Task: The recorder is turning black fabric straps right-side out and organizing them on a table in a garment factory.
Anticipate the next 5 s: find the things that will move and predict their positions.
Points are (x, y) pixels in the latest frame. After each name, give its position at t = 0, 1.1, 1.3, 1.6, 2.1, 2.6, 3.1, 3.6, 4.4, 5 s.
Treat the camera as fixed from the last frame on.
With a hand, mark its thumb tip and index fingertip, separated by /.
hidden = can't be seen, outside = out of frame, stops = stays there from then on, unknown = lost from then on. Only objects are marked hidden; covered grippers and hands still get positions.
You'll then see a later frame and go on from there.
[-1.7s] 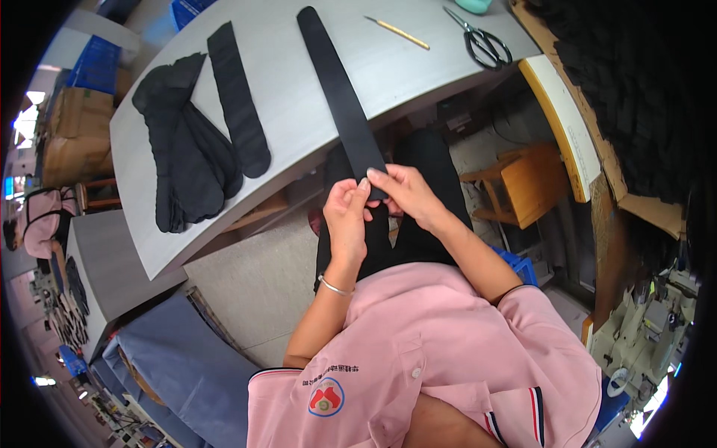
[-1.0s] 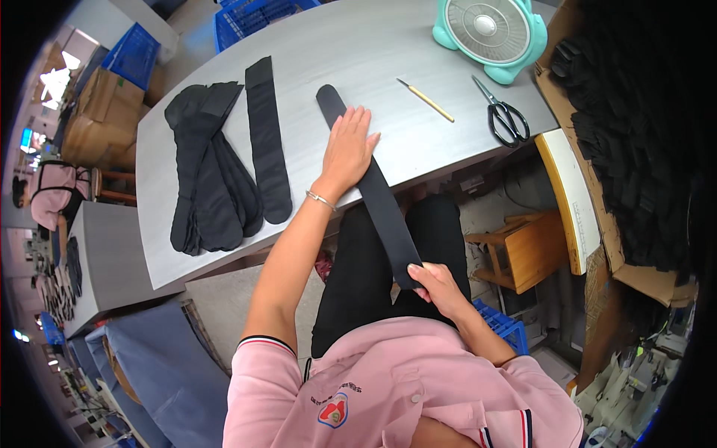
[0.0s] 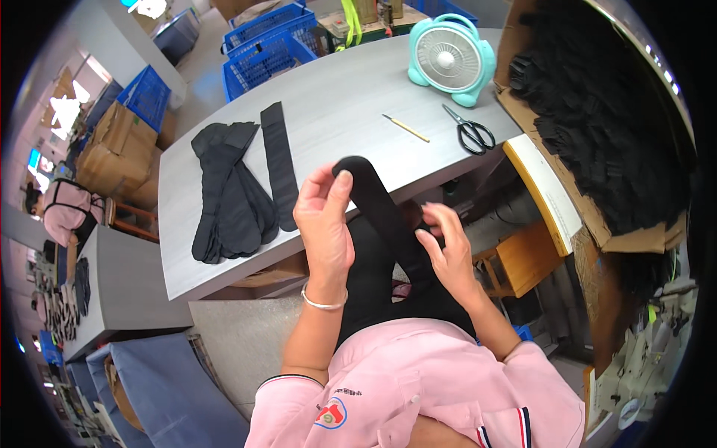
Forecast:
black padded strap: (387, 218) (352, 213) (347, 186) (366, 184) (394, 190) (409, 213) (409, 224) (395, 228) (359, 175) (371, 188)
wooden-handled awl: (407, 128) (407, 128) (407, 128) (394, 128) (405, 168) (460, 185) (415, 188) (410, 186) (410, 228) (412, 229)
left hand: (344, 173)/(335, 162) (340, 196)/(325, 171) (325, 173)/(323, 162) (343, 166)/(343, 160) (388, 182)/(389, 170) (412, 202)/(413, 189) (409, 201)/(413, 193) (393, 190)/(395, 192) (313, 83)/(316, 85) (372, 148)/(349, 130)
right hand: (418, 236)/(428, 212) (352, 195)/(345, 194) (388, 136)/(394, 127) (399, 131)/(402, 126) (424, 179)/(410, 162) (445, 198)/(434, 186) (429, 199)/(424, 181) (427, 193)/(419, 179) (390, 240)/(393, 244) (393, 235)/(394, 245)

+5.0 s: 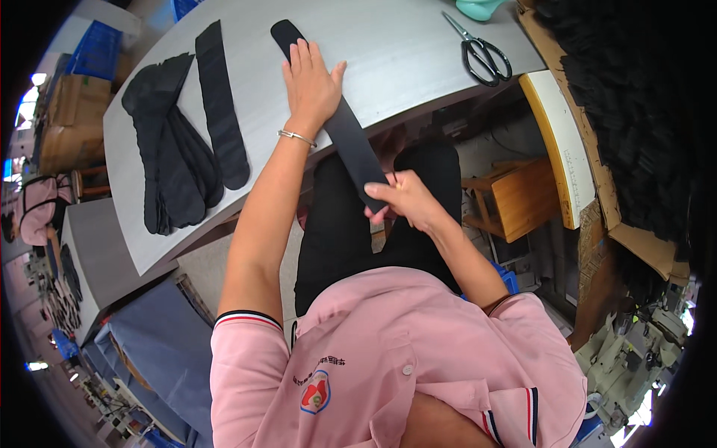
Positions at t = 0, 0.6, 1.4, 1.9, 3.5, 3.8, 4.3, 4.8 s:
black padded strap: (339, 121) (339, 122) (308, 66) (362, 154) (385, 256) (354, 233) (295, 262) (315, 248)
wooden-handled awl: (394, 179) (403, 199) (384, 166) (438, 235) (401, 187) (378, 162) (292, 198) (430, 205)
left hand: (343, 65)/(310, 43) (323, 63)/(285, 51) (361, 99)/(330, 72) (323, 56)/(286, 43) (321, 173)/(358, 133) (296, 170)/(312, 150) (257, 222)/(265, 185) (307, 220)/(314, 188)
right hand: (369, 186)/(370, 196) (391, 200)/(397, 197) (359, 162)/(364, 179) (417, 234)/(421, 248) (376, 199)/(372, 205) (388, 179)/(379, 154) (317, 208)/(267, 194) (367, 228)/(340, 212)

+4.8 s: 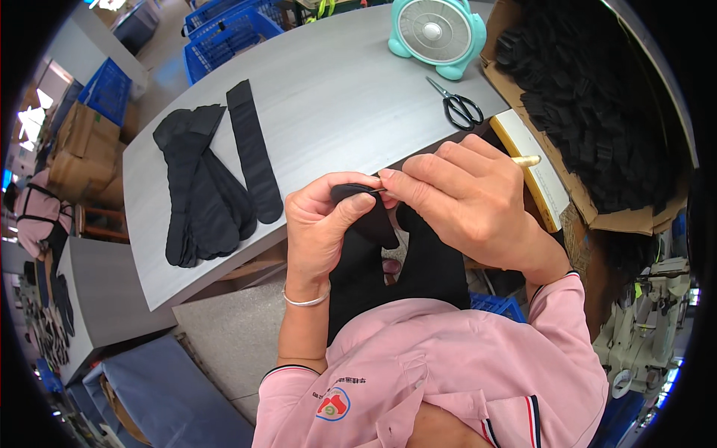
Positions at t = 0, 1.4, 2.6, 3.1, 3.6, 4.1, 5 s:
black padded strap: (375, 222) (435, 229) hidden hidden hidden hidden hidden
wooden-handled awl: (448, 175) hidden (432, 148) (394, 92) (403, 94) stops
left hand: (372, 198)/(374, 180) (420, 153)/(419, 146) (309, 175)/(309, 165) (330, 175)/(316, 148) (329, 172)/(312, 147) (326, 173)/(310, 148) (315, 168)/(306, 160)
right hand: (414, 194)/(403, 176) (481, 295)/(488, 295) (400, 138)/(399, 132) (412, 107)/(410, 96) (600, 105)/(608, 102) (568, 148)/(578, 139) (565, 96)/(570, 81)

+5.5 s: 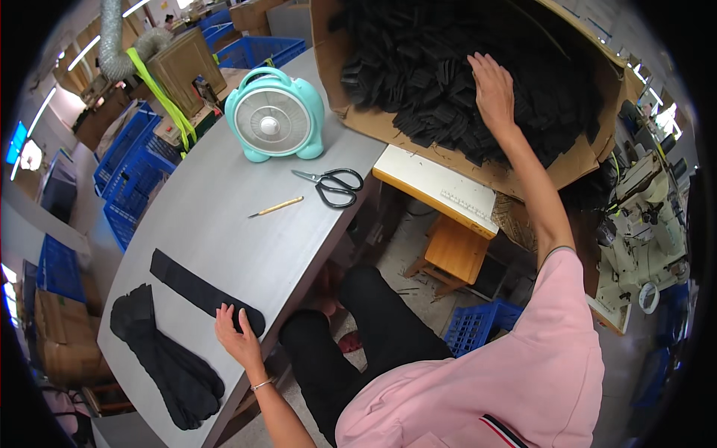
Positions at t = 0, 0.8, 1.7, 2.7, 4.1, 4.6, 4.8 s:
flat black fabric sleeve: (204, 293) (204, 293) (204, 293) (225, 304) (228, 311) (232, 317) (232, 316)
gray foam strip: hidden (282, 323) (293, 309) (311, 333) (305, 336) (324, 325) (335, 327)
left hand: (241, 312)/(231, 308) (269, 308)/(265, 300) (306, 331)/(278, 321) (265, 345)/(259, 333) (253, 350)/(251, 340) (271, 349)/(272, 343) (269, 352)/(269, 346)
right hand: (482, 78)/(473, 60) (385, 353)/(368, 353) (307, 306)/(297, 299) (271, 340)/(262, 319) (269, 344)/(269, 339) (278, 345)/(280, 326) (279, 350)/(283, 338)

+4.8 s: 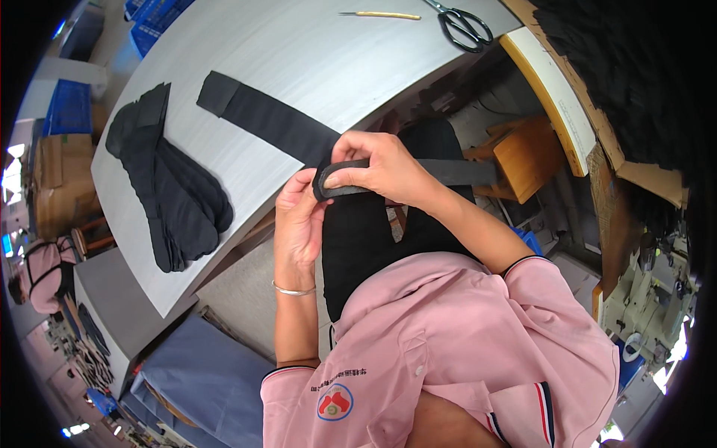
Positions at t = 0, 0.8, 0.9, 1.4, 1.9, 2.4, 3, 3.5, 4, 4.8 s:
flat black fabric sleeve: (274, 123) (280, 125) (280, 127) (282, 131) (280, 130) (278, 135) (287, 146) (286, 144) (280, 153) (283, 164)
gray foam strip: (420, 174) (408, 187) (401, 189) (402, 188) (399, 181) (394, 194) (389, 194) (393, 194) (383, 199) (370, 219)
left hand: (317, 179)/(319, 171) (310, 177)/(305, 170) (311, 175)/(307, 170) (312, 178)/(311, 176) (317, 179)/(320, 181) (328, 189)/(331, 191) (331, 194)/(333, 191) (329, 196)/(329, 196) (324, 196)/(331, 191) (329, 209)/(326, 207)
right hand: (333, 180)/(343, 165) (319, 185)/(323, 178) (319, 184)/(325, 178) (325, 186)/(331, 180) (335, 185)/(341, 178) (341, 197)/(346, 188) (342, 201)/(348, 193) (347, 203)/(351, 196) (343, 200)/(347, 195) (346, 215)/(345, 204)

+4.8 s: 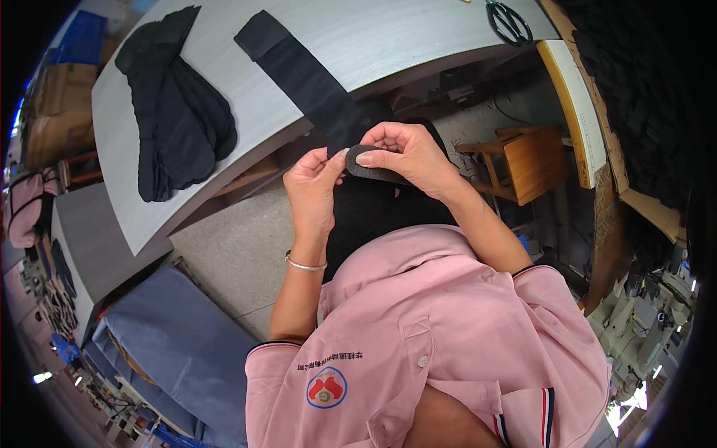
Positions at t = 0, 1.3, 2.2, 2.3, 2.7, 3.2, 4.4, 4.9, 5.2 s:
flat black fabric sleeve: (311, 90) (308, 95) (308, 100) (309, 100) (310, 102) (309, 102) (316, 109) (340, 105) (302, 60)
gray foam strip: (387, 170) (435, 159) (405, 174) (404, 173) (399, 177) (383, 185) (399, 186) (439, 176) (410, 153)
left hand: (343, 153)/(339, 152) (327, 175)/(337, 160) (345, 172)/(345, 165) (344, 171)/(345, 164) (349, 171)/(348, 167) (350, 174)/(349, 171) (348, 167)/(349, 165) (298, 52)/(287, 42) (284, 19)/(276, 11)
right hand: (362, 160)/(362, 151) (347, 173)/(352, 160) (359, 179)/(364, 168) (359, 179)/(364, 168) (364, 177)/(373, 170) (370, 177)/(377, 170) (382, 182)/(379, 167) (405, 136)/(417, 165) (382, 124)/(386, 117)

